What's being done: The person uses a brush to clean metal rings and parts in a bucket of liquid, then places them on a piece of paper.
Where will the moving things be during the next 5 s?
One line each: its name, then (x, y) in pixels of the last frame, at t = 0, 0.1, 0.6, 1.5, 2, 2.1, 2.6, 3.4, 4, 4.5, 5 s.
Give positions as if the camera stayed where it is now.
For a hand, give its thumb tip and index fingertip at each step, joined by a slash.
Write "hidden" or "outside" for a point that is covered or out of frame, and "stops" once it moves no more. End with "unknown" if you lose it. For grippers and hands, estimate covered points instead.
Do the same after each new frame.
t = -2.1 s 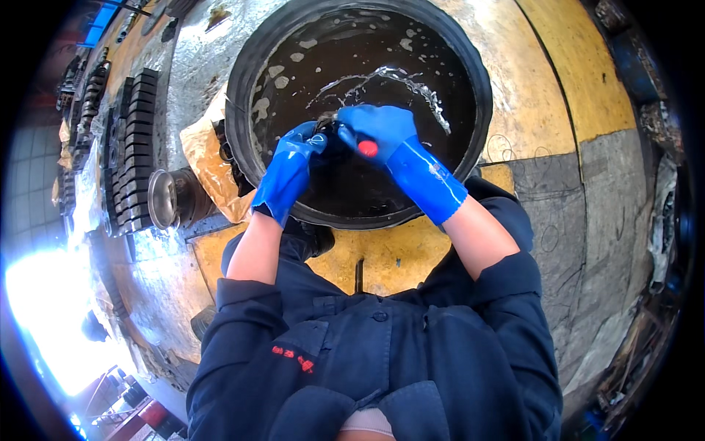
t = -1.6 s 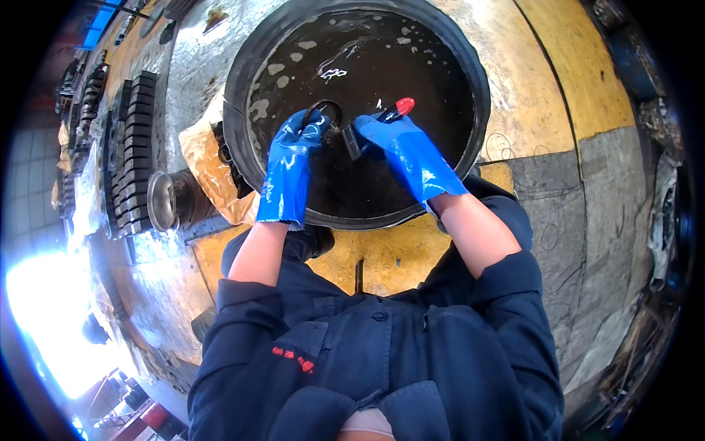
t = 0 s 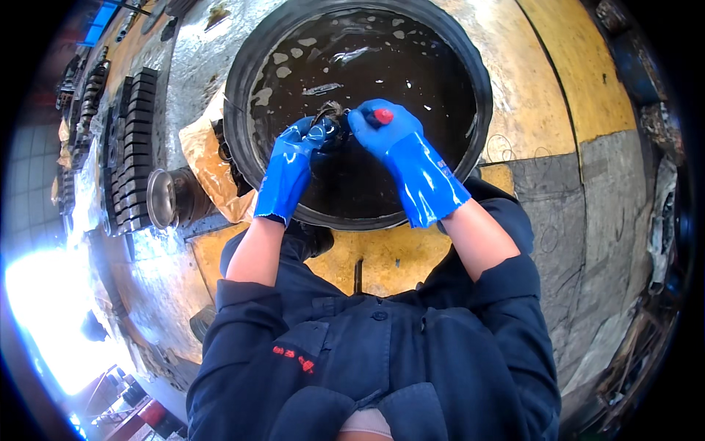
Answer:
paintbrush with red-tipped black handle: (358, 119) (365, 121) (372, 125) (369, 124) (363, 115) (374, 122) (366, 127) (371, 117) (371, 125) (359, 126) (361, 138)
dark metal ring: (329, 126) (331, 125) (319, 122) (322, 128) (328, 122) (331, 117) (333, 111) (325, 132) (327, 122) (338, 128) (340, 132)
left hand: (325, 128)/(329, 123) (329, 127)/(331, 121) (312, 120)/(316, 117) (319, 123)/(324, 123) (326, 124)/(326, 119) (328, 124)/(323, 114) (322, 117)/(331, 113) (316, 126)/(324, 128) (325, 123)/(326, 120) (336, 130)/(335, 124) (333, 133)/(335, 128)
right hand: (350, 115)/(359, 121) (357, 117)/(366, 128) (359, 124)/(369, 132) (372, 133)/(378, 129) (354, 113)/(358, 112) (364, 114)/(365, 126) (350, 128)/(354, 135) (361, 121)/(364, 113) (361, 116)/(364, 126) (351, 127)/(358, 127) (346, 141)/(353, 143)

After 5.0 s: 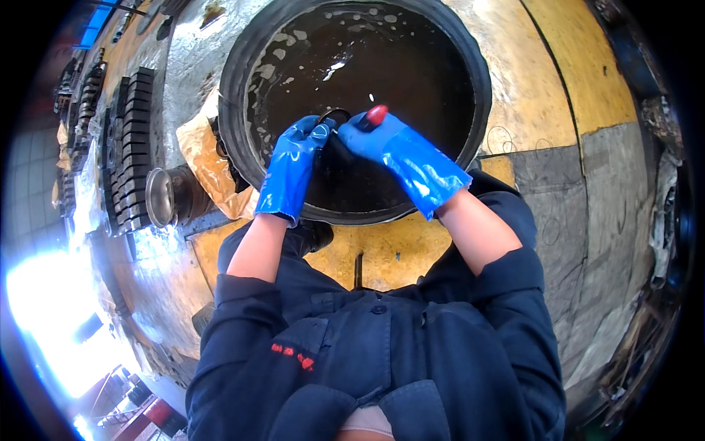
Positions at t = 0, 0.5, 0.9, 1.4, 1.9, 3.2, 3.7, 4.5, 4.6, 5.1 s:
paintbrush with red-tipped black handle: (355, 131) (365, 117) (346, 135) (364, 118) (359, 130) (354, 105) (369, 99) (359, 118) (358, 125) (340, 130)
dark metal ring: (334, 126) (317, 126) (323, 122) (325, 110) (334, 127) (322, 124) (324, 117) (341, 122) (341, 133) (317, 122)
left hand: (326, 127)/(328, 122) (314, 125)/(317, 128) (318, 122)/(322, 124) (309, 114)/(320, 109) (319, 120)/(336, 125) (321, 126)/(326, 121) (322, 125)/(322, 117) (332, 128)/(333, 106) (339, 138)/(344, 118) (312, 122)/(313, 119)
right hand: (339, 135)/(347, 136) (359, 122)/(372, 123) (338, 135)/(342, 136) (348, 114)/(356, 125) (344, 132)/(351, 126) (345, 101)/(340, 99) (361, 95)/(359, 107) (363, 131)/(366, 129) (367, 131)/(366, 131) (332, 133)/(330, 129)

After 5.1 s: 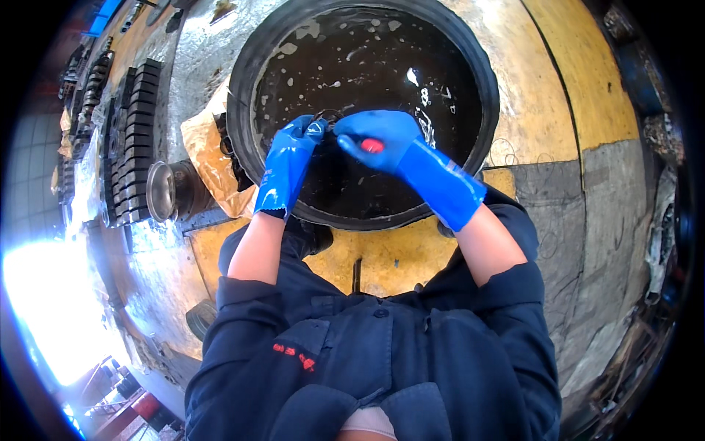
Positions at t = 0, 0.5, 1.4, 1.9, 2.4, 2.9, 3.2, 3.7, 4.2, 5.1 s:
paintbrush with red-tipped black handle: (351, 136) (369, 126) (367, 130) (385, 116) (387, 110) (391, 118) (397, 103) (415, 104) (409, 97) (416, 84)
dark metal ring: (327, 126) (336, 119) (324, 120) (331, 125) (333, 125) (327, 103) (344, 106) (372, 114) (189, 116) hidden
left hand: (323, 126)/(323, 123) (325, 121)/(327, 117) (321, 118)/(326, 118) (328, 127)/(328, 122) (331, 134)/(330, 117) (311, 110)/(322, 101) (328, 110)/(338, 104) (362, 124)/(364, 124) (194, 132)/(200, 128) (377, 157)/(368, 128)
right hand: (343, 138)/(341, 134) (362, 113)/(357, 120) (352, 126)/(351, 130) (372, 107)/(372, 113) (377, 106)/(383, 110) (390, 101)/(382, 109) (388, 104)/(387, 109) (404, 105)/(404, 110) (410, 101)/(409, 106) (413, 96)/(413, 99)

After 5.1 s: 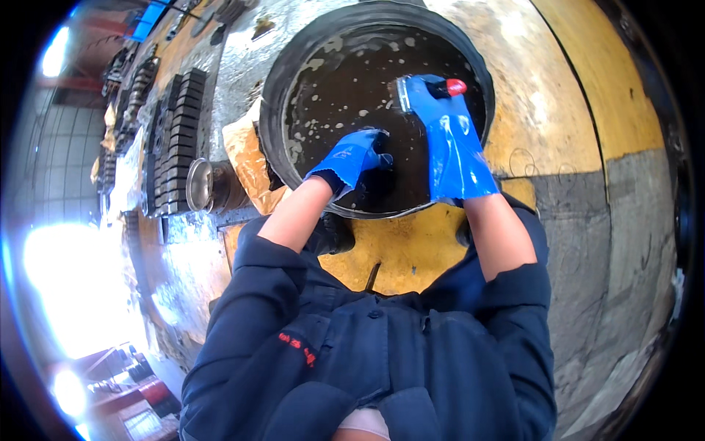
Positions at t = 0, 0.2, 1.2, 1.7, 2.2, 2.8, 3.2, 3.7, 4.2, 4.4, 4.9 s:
paintbrush with red-tipped black handle: (421, 92) (417, 92) (411, 91) (410, 130) (384, 121) (382, 125) (364, 143) (367, 140) (389, 131) (384, 131) (380, 139)
dark metal ring: hidden hidden hidden (344, 152) (354, 140) (354, 136) (343, 134) (344, 133) (358, 131) (361, 130) (355, 141)
left hand: (390, 160)/(384, 134) (392, 176)/(391, 154) (373, 186)/(381, 171) (337, 148)/(340, 139) (348, 138)/(353, 131) (344, 134)/(354, 127) (336, 134)/(344, 128) (335, 129)/(342, 127) (337, 126)/(349, 124) (343, 129)/(351, 126) (344, 147)/(353, 135)
right hand: (417, 101)/(421, 106) (415, 107)/(419, 111) (405, 103)/(411, 107) (398, 122)/(406, 127) (369, 118)/(372, 123) (368, 118)/(370, 126) (354, 149)/(354, 141) (364, 143)/(363, 134) (369, 127)/(375, 135) (368, 134)/(377, 139) (374, 143)/(373, 140)

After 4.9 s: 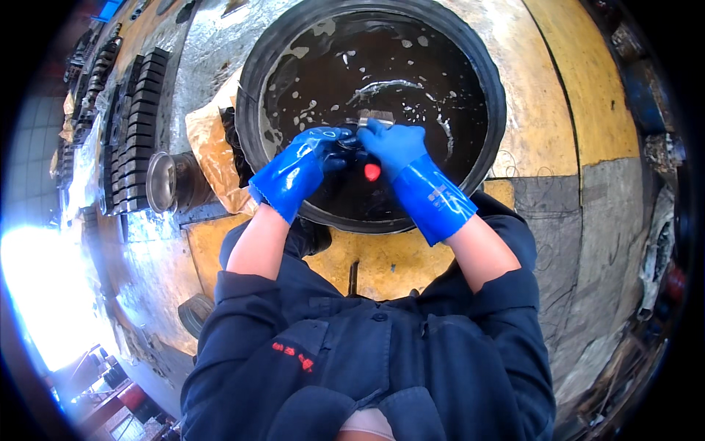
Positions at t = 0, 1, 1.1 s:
left hand: (336, 146)/(347, 133) (339, 128)/(343, 122) (341, 127)/(343, 121)
right hand: (368, 142)/(366, 138) (360, 134)/(362, 129) (364, 129)/(367, 124)

